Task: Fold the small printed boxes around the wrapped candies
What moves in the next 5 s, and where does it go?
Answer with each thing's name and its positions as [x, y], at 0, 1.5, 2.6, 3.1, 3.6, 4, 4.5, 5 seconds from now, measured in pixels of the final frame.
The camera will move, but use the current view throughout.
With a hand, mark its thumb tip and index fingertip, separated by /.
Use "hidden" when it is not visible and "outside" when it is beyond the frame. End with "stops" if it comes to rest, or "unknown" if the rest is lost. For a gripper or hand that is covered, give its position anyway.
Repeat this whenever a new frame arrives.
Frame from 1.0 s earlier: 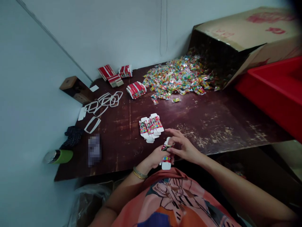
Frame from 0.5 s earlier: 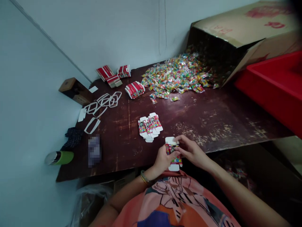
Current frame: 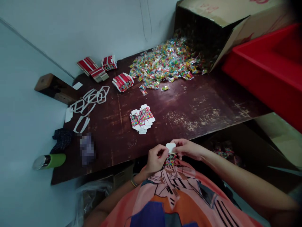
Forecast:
small printed candy box: [170, 157] [157, 131] [166, 133] [162, 135] hidden hidden hidden hidden
small printed candy box: hidden hidden hidden hidden hidden hidden [138, 122] [145, 125]
left hand: [167, 150]/[167, 151] [160, 135]/[159, 128] [165, 134]/[169, 133] [164, 137]/[167, 131] [148, 125]/[148, 119] [145, 129]/[146, 122] [144, 127]/[145, 122] [143, 126]/[148, 124]
right hand: [172, 151]/[171, 150] [170, 124]/[171, 124] [167, 134]/[164, 133] [165, 133]/[161, 131] unknown

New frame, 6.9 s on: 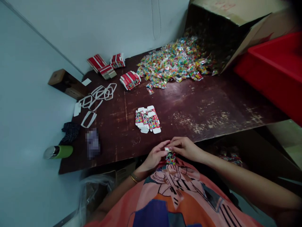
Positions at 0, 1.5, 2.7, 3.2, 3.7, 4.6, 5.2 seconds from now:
small printed candy box: [170, 157] hidden [177, 124] [179, 126] [180, 119] [181, 121] [206, 129]
bunch of colorful wrapped candies: [176, 63] [172, 68] [195, 89] stops
right hand: [170, 149]/[167, 151] [180, 62]/[182, 57] [194, 119]/[192, 113] [195, 131]/[191, 129] [189, 115]/[183, 115] [186, 123]/[178, 118] [216, 126]/[209, 123]

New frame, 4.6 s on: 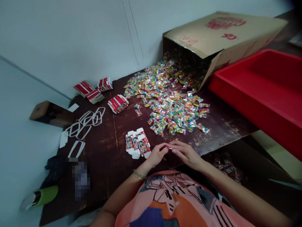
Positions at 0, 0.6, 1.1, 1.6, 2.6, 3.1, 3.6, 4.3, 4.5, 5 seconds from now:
small printed candy box: [169, 148] [192, 153] hidden hidden hidden hidden hidden hidden hidden hidden
small printed candy box: hidden hidden hidden [137, 145] [167, 170] [170, 159] [166, 163] [166, 172] [166, 174] [167, 170]
left hand: [169, 149]/[173, 148] [167, 149]/[168, 147] [143, 144]/[139, 140] [137, 146]/[140, 143] [175, 176]/[174, 168] [171, 158]/[169, 151] [166, 164]/[161, 150] [166, 175]/[169, 164] [167, 172]/[169, 161] [161, 174]/[164, 170]
right hand: [173, 151]/[165, 146] [200, 152]/[194, 146] [169, 151]/[165, 145] [154, 153]/[149, 152] [172, 165]/[172, 169] [174, 155]/[175, 158] [162, 168]/[162, 166] [166, 168]/[161, 167] [169, 170]/[162, 168] [201, 130]/[200, 127]

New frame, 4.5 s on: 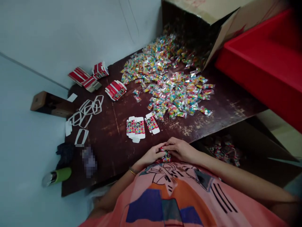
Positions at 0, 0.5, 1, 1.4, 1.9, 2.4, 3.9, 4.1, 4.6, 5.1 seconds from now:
small printed candy box: [165, 155] [166, 152] [170, 135] [166, 137] [165, 139] [164, 135] hidden hidden hidden hidden
small printed candy box: [152, 124] [152, 124] [152, 124] [152, 124] [152, 124] [152, 124] [152, 124] [152, 124] [153, 131] [166, 141]
wrapped candy: [205, 111] [206, 109] [178, 125] hidden hidden hidden hidden hidden hidden hidden
left hand: [167, 154]/[169, 144] [161, 156]/[164, 152] [172, 142]/[174, 133] [168, 147]/[170, 134] [162, 130]/[169, 135] [162, 129]/[168, 131] [159, 134]/[160, 135] [151, 136]/[151, 139] [147, 136]/[155, 138] [153, 140]/[161, 148]
right hand: [168, 152]/[162, 150] [202, 113]/[201, 110] [179, 128]/[176, 127] [172, 132]/[165, 128] [171, 137]/[168, 133] [171, 133]/[168, 131] [211, 127]/[209, 125] [167, 137]/[163, 131] [158, 143]/[154, 137] [172, 150]/[165, 146]

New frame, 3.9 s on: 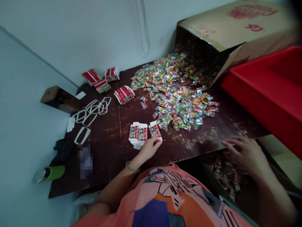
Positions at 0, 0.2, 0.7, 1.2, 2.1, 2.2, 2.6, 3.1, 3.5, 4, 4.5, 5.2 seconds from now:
small printed candy box: [155, 132] [155, 132] [156, 139] [170, 151] [169, 151] [168, 153] [170, 162] [166, 164] [164, 163] [161, 148] [176, 144] [171, 147]
wrapped candy: hidden hidden hidden hidden hidden hidden hidden hidden hidden [199, 129] [180, 136] hidden
left hand: [163, 143]/[163, 144] [154, 144]/[153, 147] [150, 143]/[157, 146] [157, 148]/[163, 157] [173, 150]/[171, 151] [171, 149]/[167, 143] [167, 157]/[169, 151] [165, 157]/[171, 153] [163, 159]/[158, 139] [160, 155]/[161, 148] [179, 152]/[179, 141] [171, 147]/[175, 147]
right hand: [216, 143]/[213, 141] [170, 147]/[167, 140] [159, 151]/[156, 145] [175, 161]/[168, 156] [173, 147]/[172, 143] [173, 147]/[174, 142] [173, 158]/[170, 154] [165, 155]/[163, 157] [169, 156]/[163, 149] [199, 130]/[198, 128] [181, 133]/[183, 133] [174, 147]/[170, 146]

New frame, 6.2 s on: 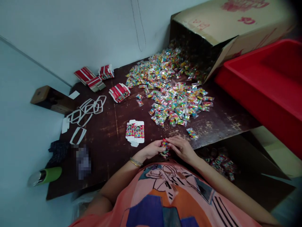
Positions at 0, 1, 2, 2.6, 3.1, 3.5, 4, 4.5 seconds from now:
small printed candy box: [141, 132] [146, 140] [162, 150] [159, 161] [158, 162] [145, 156] [162, 146] [160, 145]
wrapped candy: [192, 133] [192, 133] [192, 133] [192, 133] [192, 133] [190, 132] [167, 136] hidden
left hand: [169, 151]/[173, 145] [147, 145]/[147, 140] [164, 150]/[160, 141] [158, 154]/[157, 141] [160, 160]/[159, 144] [145, 160]/[147, 154] [167, 153]/[166, 144] [166, 151]/[164, 143]
right hand: [169, 144]/[164, 140] [150, 141]/[145, 133] [168, 144]/[169, 142] [160, 150]/[160, 155] [162, 159]/[154, 159] [188, 146]/[188, 135] [169, 139]/[167, 138] [166, 139]/[164, 140]

